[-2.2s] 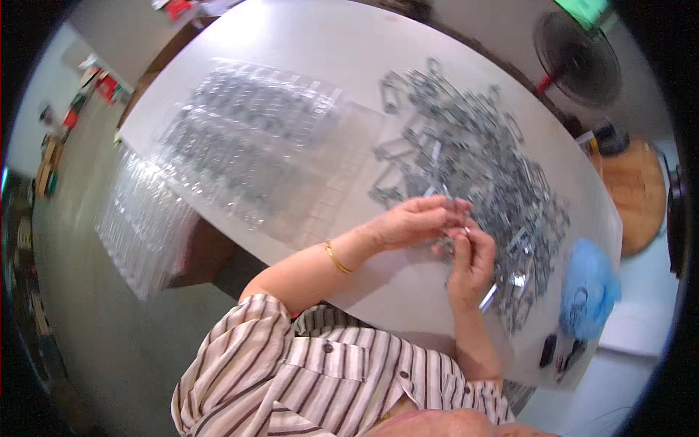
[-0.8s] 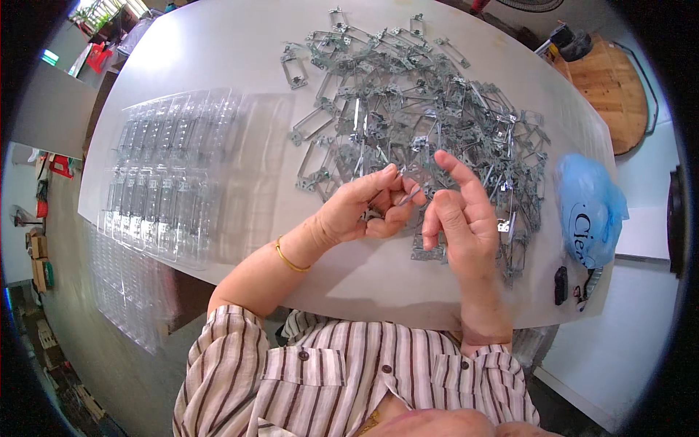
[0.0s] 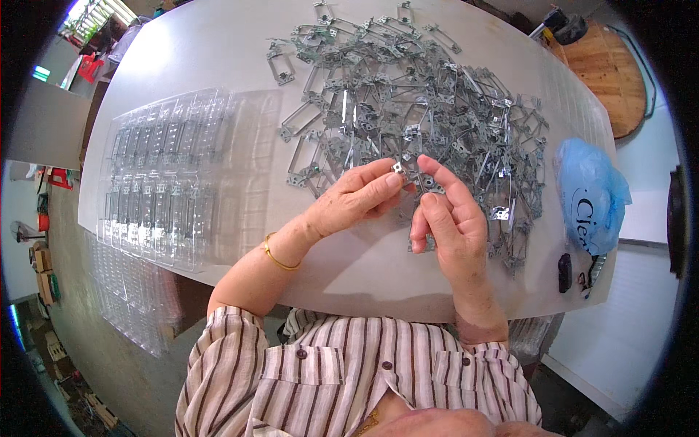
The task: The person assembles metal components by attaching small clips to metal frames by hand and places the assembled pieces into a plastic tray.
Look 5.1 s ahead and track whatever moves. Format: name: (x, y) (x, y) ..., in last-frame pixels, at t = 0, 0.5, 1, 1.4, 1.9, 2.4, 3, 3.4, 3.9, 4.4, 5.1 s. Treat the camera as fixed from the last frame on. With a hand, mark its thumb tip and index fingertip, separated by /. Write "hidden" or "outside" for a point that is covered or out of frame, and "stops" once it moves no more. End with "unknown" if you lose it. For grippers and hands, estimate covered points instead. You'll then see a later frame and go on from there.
rectangular metal frame: (395, 179) (404, 188) (399, 208) (397, 200) (387, 187) (394, 183) (407, 205) (395, 193) (391, 188) (400, 186) (382, 185)
left hand: (398, 175)/(408, 188) (404, 198)/(412, 191) (412, 225)/(409, 213) (401, 190)/(413, 214) (385, 162)/(406, 196) (393, 179)/(404, 192) (409, 213)/(411, 219) (397, 174)/(411, 207) (391, 167)/(403, 194) (404, 188)/(403, 200) (383, 179)/(401, 169)
right hand: (430, 196)/(425, 163) (430, 193)/(416, 180) (430, 198)/(428, 205) (466, 176)/(456, 179) (429, 196)/(421, 191) (428, 198)/(424, 191) (432, 191)/(424, 204) (464, 174)/(455, 178) (423, 198)/(415, 197) (423, 198)/(418, 203) (432, 190)/(429, 194)

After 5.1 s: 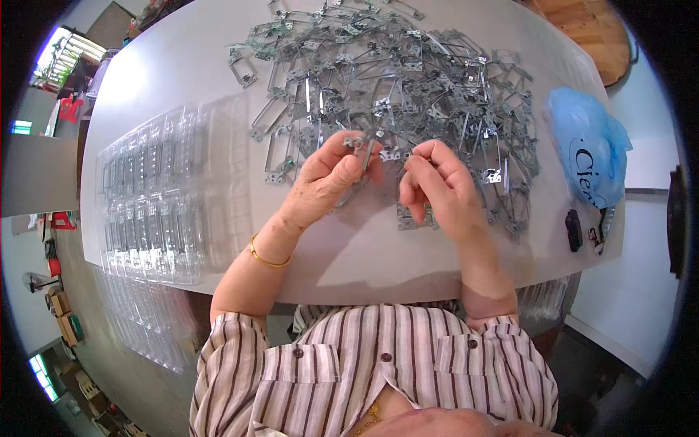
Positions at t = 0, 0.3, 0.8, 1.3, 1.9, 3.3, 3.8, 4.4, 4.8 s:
rectangular metal frame: (358, 166) (358, 145) (385, 162) (373, 184) (371, 174) (380, 181) (383, 200) (361, 174) (367, 173)
left hand: (355, 160)/(376, 146) (350, 161)/(366, 124) (345, 165)/(376, 145) (370, 160)/(375, 188) (366, 156)/(368, 181) (385, 192)/(379, 193) (389, 212)/(385, 214) (354, 153)/(360, 179) (361, 162)/(368, 182)
right hand: (411, 164)/(410, 168) (401, 162)/(400, 165) (425, 156)/(434, 150) (410, 168)/(419, 160) (413, 165)/(415, 159) (407, 167)/(404, 171) (433, 150)/(431, 156) (405, 175)/(403, 174) (407, 173)/(405, 173)

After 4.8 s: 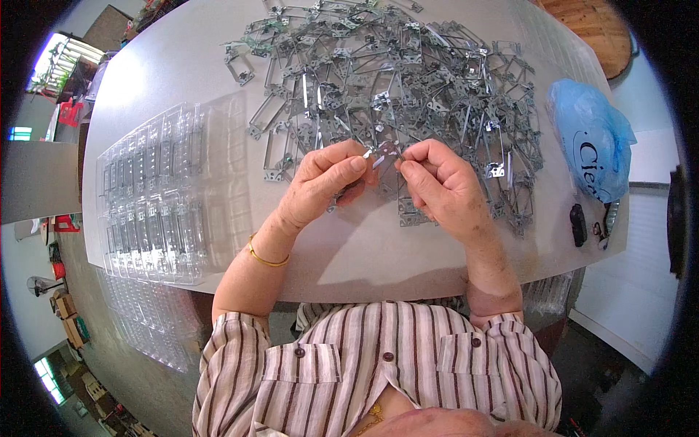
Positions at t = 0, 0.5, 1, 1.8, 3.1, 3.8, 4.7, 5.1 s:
rectangular metal frame: (366, 169) (381, 172) (388, 195) (369, 167) (410, 163) (418, 161) (427, 149) (422, 155)
left hand: (359, 157)/(367, 178) (374, 178)/(376, 190) (384, 201)/(379, 216) (360, 152)/(364, 177) (396, 181)/(390, 177) (405, 188)/(391, 181) (394, 166)/(390, 158) (391, 161)/(387, 158)
right hand: (406, 168)/(404, 168) (411, 159)/(401, 166) (416, 154)/(413, 170) (403, 170)/(398, 170) (439, 143)/(430, 146) (427, 149)/(424, 153) (454, 157)/(450, 154) (462, 161)/(461, 154)

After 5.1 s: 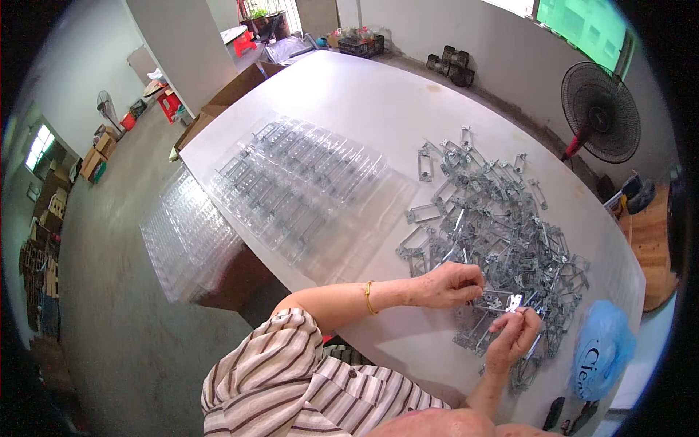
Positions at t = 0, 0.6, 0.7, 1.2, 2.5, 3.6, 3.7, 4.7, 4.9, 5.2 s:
rectangular metal frame: (495, 302) (406, 191) (374, 173) (353, 175) (356, 172) (366, 176) stops
thin metal pin tool: hidden (403, 328) (402, 331) (405, 325) (407, 324) (430, 305) stops
left hand: (479, 293)/(477, 290) (393, 194)/(389, 202) (361, 177)/(358, 186) (339, 173)/(337, 179) (342, 172)/(334, 176) (169, 255)/(168, 254) (170, 255)/(169, 253) (176, 244)/(177, 242) stops
right hand: (517, 316)/(519, 311) (407, 327)/(411, 324) (401, 330)/(405, 328) (403, 326)/(408, 323) (404, 327)/(409, 323) (430, 311)/(431, 312) stops

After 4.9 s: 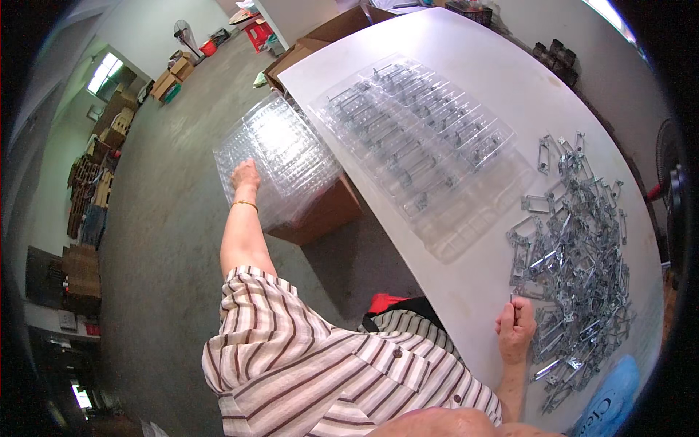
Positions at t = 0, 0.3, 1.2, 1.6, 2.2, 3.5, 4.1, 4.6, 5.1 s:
thin metal pin tool: (511, 298) (510, 300) (510, 302) (506, 304) (504, 309) stops
clear plastic tray: (272, 152) (270, 152) (255, 147) (327, 88) (415, 125) (417, 130) (417, 129) (422, 132) (411, 128)
left hand: (252, 168)/(253, 166) (250, 169)/(251, 167) (229, 154)/(227, 151) (290, 96)/(291, 98) (386, 115)/(383, 113) (392, 126)/(390, 120) (395, 126)/(393, 122) (402, 124)/(392, 118) (317, 123)/(328, 129)

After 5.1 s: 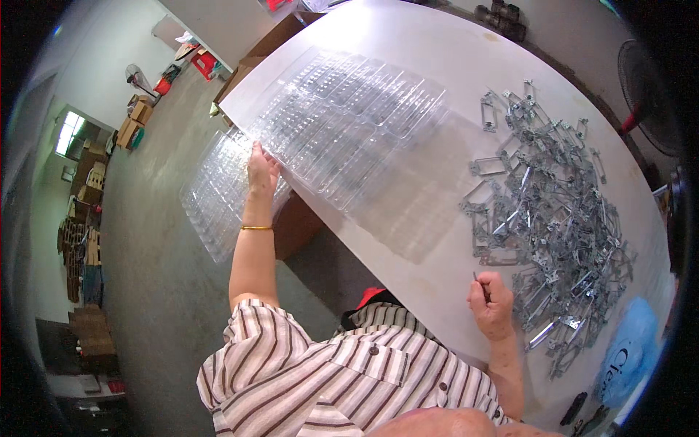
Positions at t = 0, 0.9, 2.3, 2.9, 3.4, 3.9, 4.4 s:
clear plastic tray: (345, 123) (358, 123) (366, 115) (365, 113) (366, 114) (384, 114) (384, 114)
left hand: (256, 141)/(269, 144) (273, 130)/(282, 130) (336, 117)/(330, 116) (331, 116)/(329, 117) (330, 115)/(328, 117) (325, 111)/(321, 105) (424, 412)/(430, 357)

